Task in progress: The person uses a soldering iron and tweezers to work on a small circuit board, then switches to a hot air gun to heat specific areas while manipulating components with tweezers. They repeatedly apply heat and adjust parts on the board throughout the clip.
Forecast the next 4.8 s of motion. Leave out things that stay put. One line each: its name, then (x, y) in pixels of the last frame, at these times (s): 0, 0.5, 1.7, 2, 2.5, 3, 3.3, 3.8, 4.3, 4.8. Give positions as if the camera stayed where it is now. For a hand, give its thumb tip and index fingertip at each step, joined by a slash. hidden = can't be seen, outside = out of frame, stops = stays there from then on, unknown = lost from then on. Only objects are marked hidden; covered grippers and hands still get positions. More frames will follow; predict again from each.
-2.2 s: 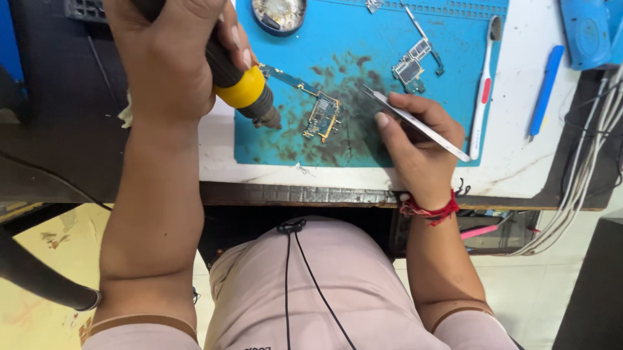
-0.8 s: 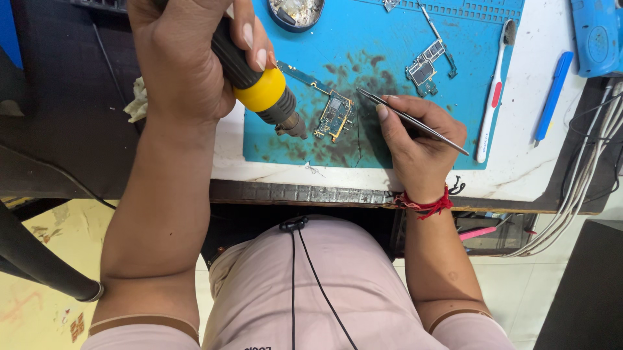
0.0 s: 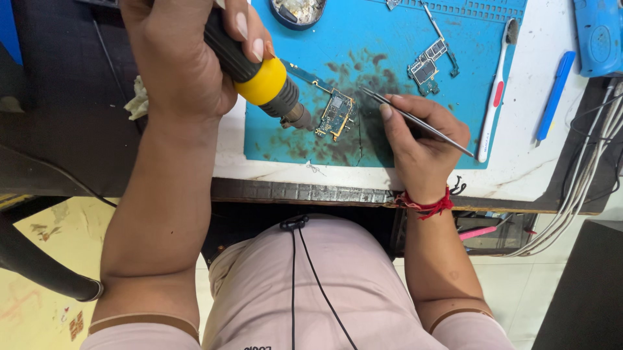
metal tweezers: (418, 122) (385, 146) stops
left hand: outside/(218, 24) outside/(225, 37) outside/(240, 40) stops
right hand: (388, 108)/(395, 99) (354, 138)/(357, 128) stops

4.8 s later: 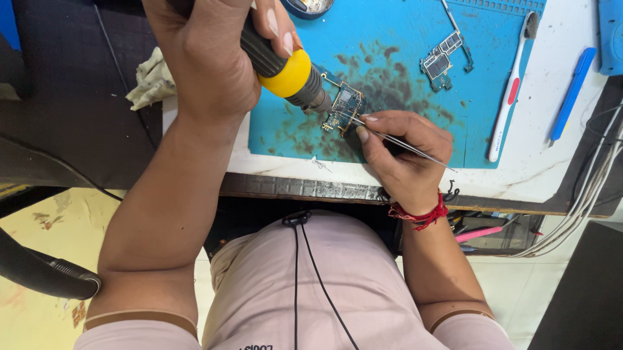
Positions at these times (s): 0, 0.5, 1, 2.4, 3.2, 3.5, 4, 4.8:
black and yellow hot air gun: (280, 68) (279, 71) (280, 72) (286, 76) stops
metal tweezers: (397, 142) (395, 143) (395, 144) (385, 156) stops
left hand: outside/(259, 24) outside/(260, 24) outside/(260, 30) outside/(269, 35) stops
right hand: (364, 132)/(370, 121) (363, 134)/(369, 122) (363, 133)/(368, 123) (359, 138)/(367, 135) stops

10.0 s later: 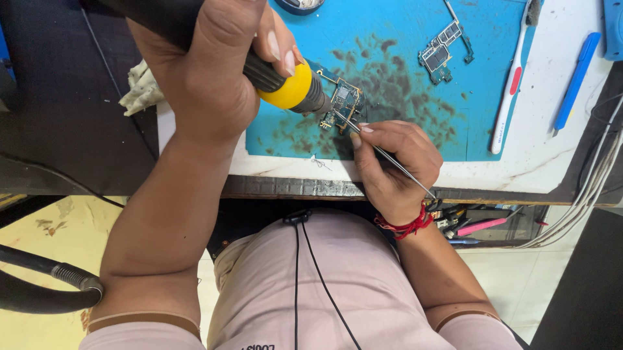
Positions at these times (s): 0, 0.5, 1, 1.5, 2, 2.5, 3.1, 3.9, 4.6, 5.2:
metal tweezers: (385, 154) (384, 153) (422, 146) (422, 155) (416, 158) (414, 158) (415, 157) (412, 156) (396, 148) (390, 148)
left hand: outside/(258, 35) outside/(254, 34) outside/(243, 33) outside/(224, 27) outside/(227, 30) outside/(228, 33) outside/(229, 32) outside/(229, 31) outside/(230, 34) outside/(241, 35)
right hand: (357, 135)/(365, 133) (358, 135)/(366, 131) (393, 130)/(409, 123) (395, 138)/(408, 135) (390, 140)/(402, 138) (388, 139)/(400, 138) (387, 138)/(400, 136) (387, 139)/(398, 138) (370, 135)/(379, 132) (360, 135)/(369, 131)

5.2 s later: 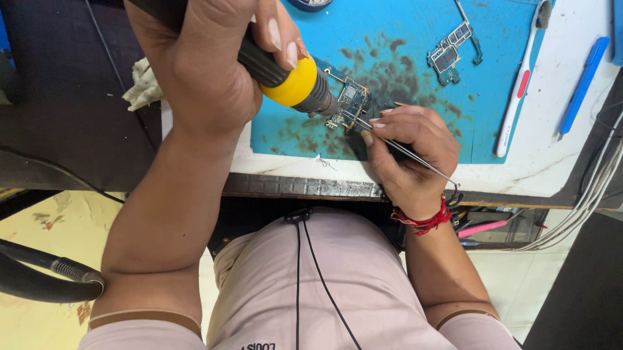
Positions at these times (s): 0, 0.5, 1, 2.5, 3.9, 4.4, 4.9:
metal tweezers: (399, 148) (399, 148) (406, 152) (389, 160) stops
left hand: outside/(256, 27) outside/(258, 32) outside/(261, 30) (272, 1)/(285, 33) outside/(282, 35) (267, 5)/(281, 34) (267, 7)/(281, 30)
right hand: (369, 134)/(379, 130) (368, 133)/(378, 129) (375, 134)/(391, 129) (363, 141)/(372, 143) stops

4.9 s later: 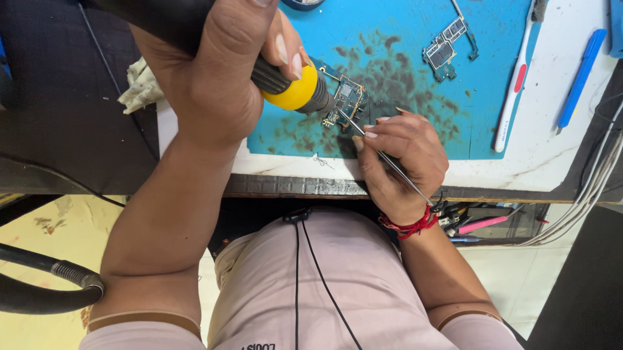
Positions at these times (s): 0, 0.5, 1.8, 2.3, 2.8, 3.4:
black and yellow hot air gun: (279, 80) (279, 79) (242, 101) (94, 86) outside outside
metal tweezers: (386, 158) (387, 158) (397, 155) (400, 156) (404, 160) (427, 151)
left hand: (254, 7)/(270, 30) (253, 5)/(267, 32) (124, 73)/(174, 84) outside outside/(63, 153) (329, 31)/outside
right hand: (361, 137)/(370, 138) (362, 138)/(371, 138) (369, 135)/(382, 134) (371, 137)/(386, 137) (374, 141)/(390, 141) (407, 138)/(424, 129)

